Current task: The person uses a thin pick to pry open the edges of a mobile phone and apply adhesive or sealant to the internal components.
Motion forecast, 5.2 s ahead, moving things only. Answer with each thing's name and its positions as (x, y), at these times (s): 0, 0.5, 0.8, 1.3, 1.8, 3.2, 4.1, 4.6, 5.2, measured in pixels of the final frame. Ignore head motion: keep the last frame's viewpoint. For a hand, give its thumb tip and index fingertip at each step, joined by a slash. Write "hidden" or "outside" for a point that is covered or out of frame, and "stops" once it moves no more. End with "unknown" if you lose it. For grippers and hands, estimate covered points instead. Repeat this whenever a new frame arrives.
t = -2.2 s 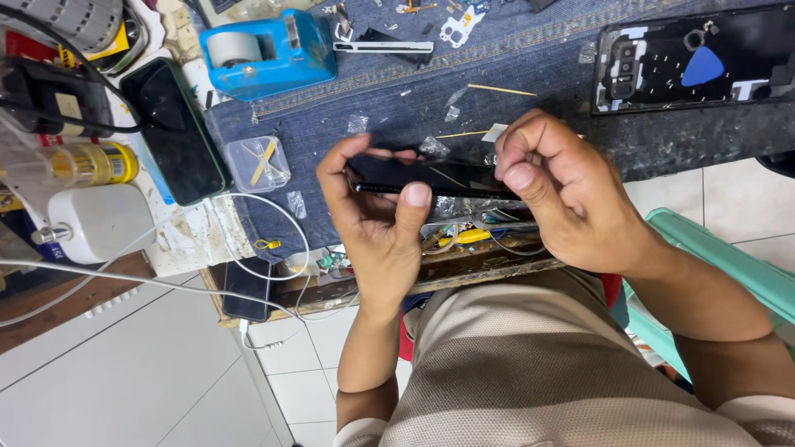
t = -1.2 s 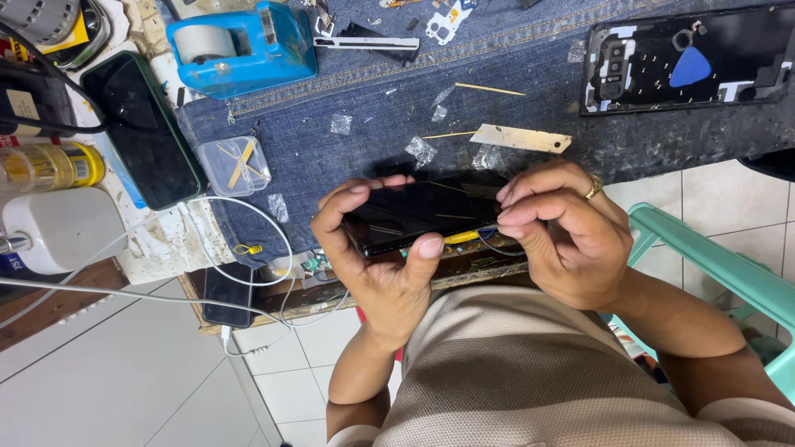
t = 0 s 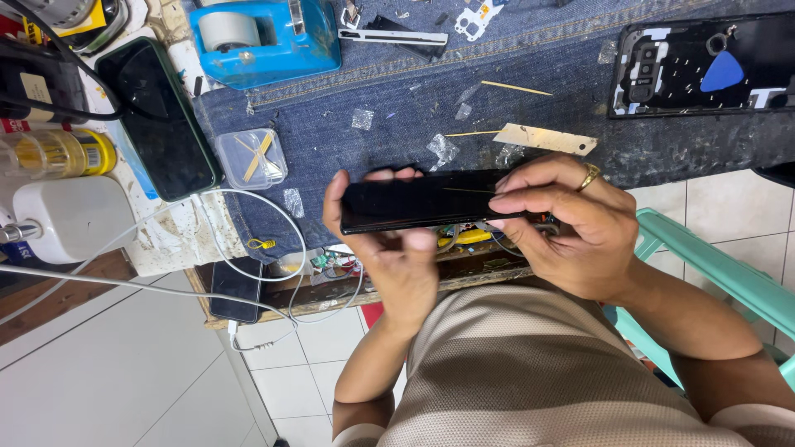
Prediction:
black smartphone with Eiffel Tower wallpaper: (435, 201) (423, 193) (421, 193) (421, 193) (423, 197) (417, 195) stops
thin wooden toothpick: (472, 134) (472, 134) (472, 134) (472, 134) (472, 134) (520, 223) (511, 226) (505, 227) (504, 224)
left hand: (429, 229)/(338, 175) (428, 203)/(321, 176) (425, 204)/(323, 178) (428, 206)/(326, 180) (431, 208)/(324, 176) (436, 207)/(331, 178) (438, 209)/(334, 179) stops
right hand: (486, 215)/(497, 196) (547, 240)/(532, 226) (526, 238)/(505, 217) (470, 239)/(461, 222) (551, 148)/(559, 129) (479, 214)/(495, 211) (472, 218)/(488, 213) stops

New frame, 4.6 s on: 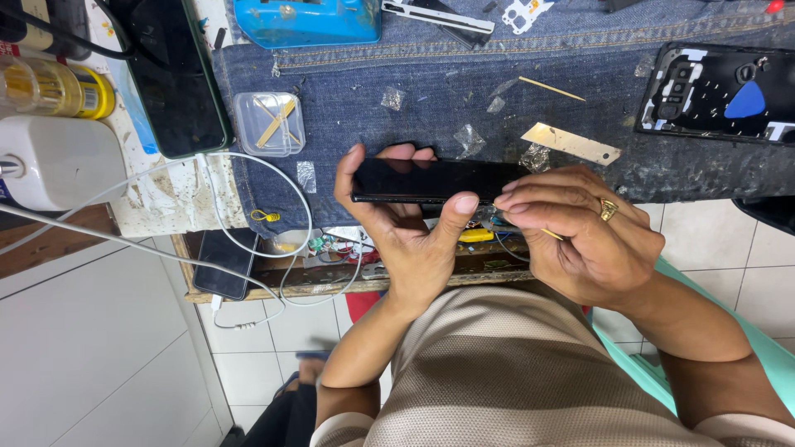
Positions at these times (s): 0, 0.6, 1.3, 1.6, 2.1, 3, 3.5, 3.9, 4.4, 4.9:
black smartphone with Eiffel Tower wallpaper: (443, 181) (444, 181) (443, 182) (442, 181) (442, 180) (442, 187) (440, 182) (440, 181) (402, 213) (392, 203)
thin wooden toothpick: (534, 225) (532, 223) (538, 216) (532, 217) (536, 217) (544, 219) (533, 220) (533, 220) (541, 230) (494, 204)
left hand: (469, 199)/(360, 157) (473, 198)/(361, 156) (470, 201)/(362, 158) (470, 198)/(362, 156) (472, 200)/(362, 155) (464, 206)/(357, 162) (464, 200)/(358, 155) (464, 200)/(357, 156) (458, 226)/(320, 226) (445, 217)/(319, 222)
right hand: (501, 208)/(519, 205) (506, 207)/(522, 207) (509, 206)/(525, 200) (505, 205)/(519, 199) (509, 204)/(523, 199) (523, 218)/(539, 206) (508, 214)/(527, 208) (506, 213)/(525, 208) (529, 222)/(530, 199) (510, 213)/(486, 192)

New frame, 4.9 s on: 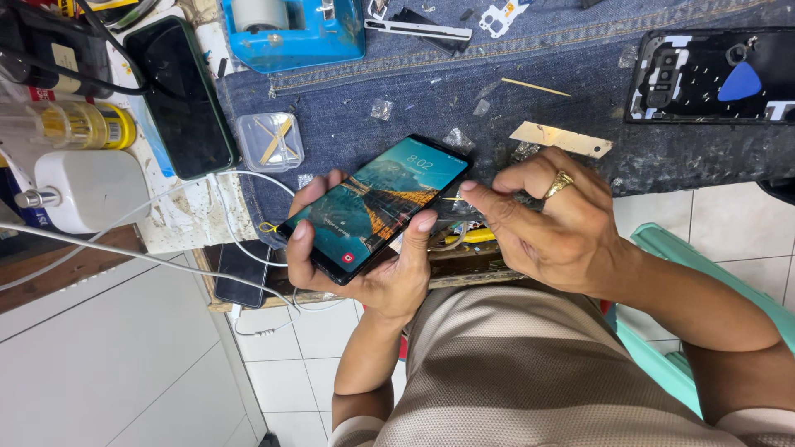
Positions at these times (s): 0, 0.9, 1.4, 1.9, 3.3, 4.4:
thin wooden toothpick: (475, 201) (476, 198) (486, 201) (500, 166) (471, 190) (474, 187)
left hand: (429, 216)/(307, 227) (439, 215)/(322, 229) (442, 216)/(327, 231) (421, 207)/(299, 217) (420, 201)/(293, 211) (411, 200)/(289, 210)
right hand: (496, 209)/(466, 189) (453, 203)/(462, 187) (456, 199)/(467, 197) (495, 168)/(480, 160) (451, 194)/(470, 172) (452, 190)/(477, 166)

